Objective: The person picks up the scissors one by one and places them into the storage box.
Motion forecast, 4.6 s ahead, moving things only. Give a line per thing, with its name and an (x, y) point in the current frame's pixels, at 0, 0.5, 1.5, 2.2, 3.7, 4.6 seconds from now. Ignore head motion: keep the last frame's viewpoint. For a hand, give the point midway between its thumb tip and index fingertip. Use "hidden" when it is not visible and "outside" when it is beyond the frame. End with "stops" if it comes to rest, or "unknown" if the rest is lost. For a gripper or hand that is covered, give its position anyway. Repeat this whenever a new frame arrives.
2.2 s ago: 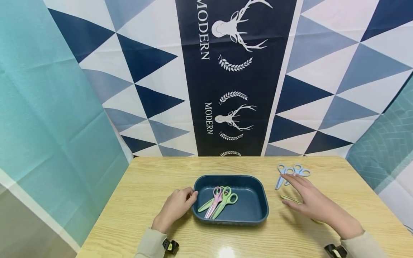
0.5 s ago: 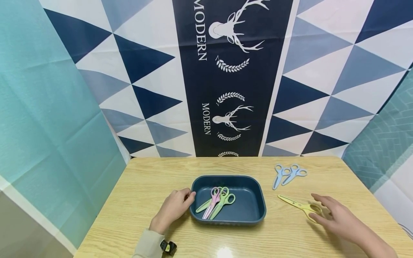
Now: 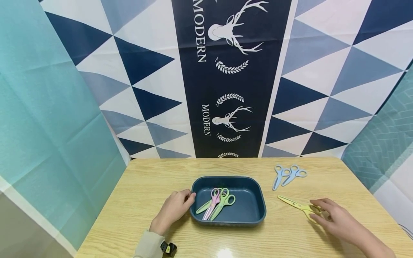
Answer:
yellow scissors: (303, 207) (304, 208) (299, 206) (302, 210) (295, 192) (286, 187)
right hand: (316, 210) (317, 213) (315, 209) (316, 210) (309, 190) (300, 183)

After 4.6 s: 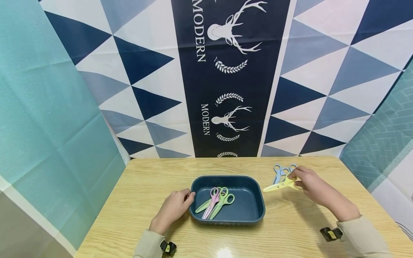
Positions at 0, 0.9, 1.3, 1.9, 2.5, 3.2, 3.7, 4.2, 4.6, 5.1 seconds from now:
yellow scissors: (284, 185) (278, 184) (272, 184) (266, 182) (260, 179) (256, 175) (248, 175) (242, 176) (239, 177) (235, 180)
right hand: (299, 182) (293, 182) (287, 181) (282, 177) (276, 173) (274, 170) (265, 168) (258, 170) (254, 171) (249, 174)

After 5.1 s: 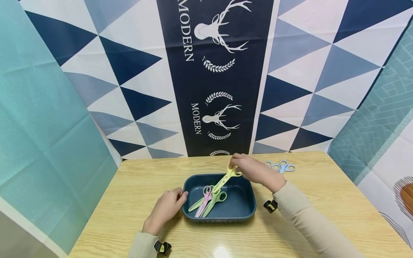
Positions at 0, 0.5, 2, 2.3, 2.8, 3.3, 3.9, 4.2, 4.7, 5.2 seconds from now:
yellow scissors: (226, 178) (221, 180) (211, 188) (209, 189) (206, 193) (204, 196) (204, 198) (200, 198) stops
right hand: (240, 171) (234, 173) (225, 180) (222, 181) (219, 184) (216, 188) (214, 190) (214, 188) (213, 188) (212, 185)

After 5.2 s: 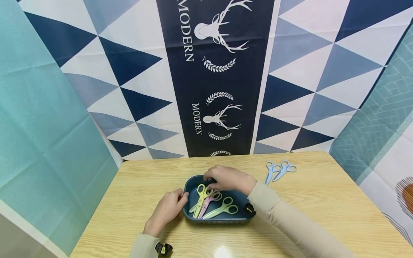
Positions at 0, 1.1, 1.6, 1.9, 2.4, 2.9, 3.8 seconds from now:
right hand: (212, 186) (236, 167) (241, 161) (246, 158) (253, 155) (259, 156) (268, 159)

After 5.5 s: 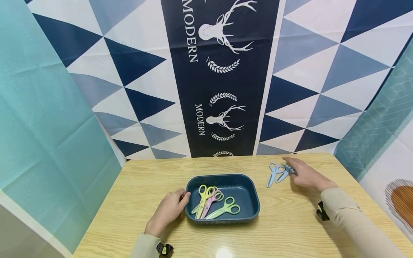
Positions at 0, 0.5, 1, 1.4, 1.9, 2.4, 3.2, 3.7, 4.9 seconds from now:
light blue scissors: (286, 173) (287, 169) (287, 174) (288, 178) (285, 177) (287, 181) (285, 179) (285, 180) (281, 174)
right hand: (293, 165) (294, 166) (297, 170) (299, 173) (300, 175) (302, 179) (300, 178) (300, 178) (294, 173)

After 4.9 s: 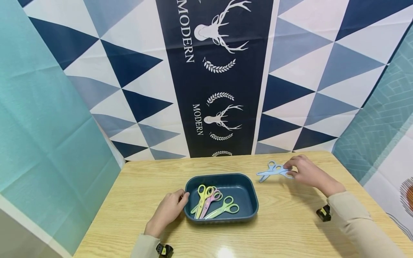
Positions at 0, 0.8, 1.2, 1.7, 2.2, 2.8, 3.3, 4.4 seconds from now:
light blue scissors: (276, 172) (268, 171) (262, 170) (256, 170) (250, 169) (247, 170) (242, 170) (231, 175)
right hand: (292, 171) (284, 169) (278, 169) (272, 169) (267, 167) (263, 168) (259, 168) (246, 171)

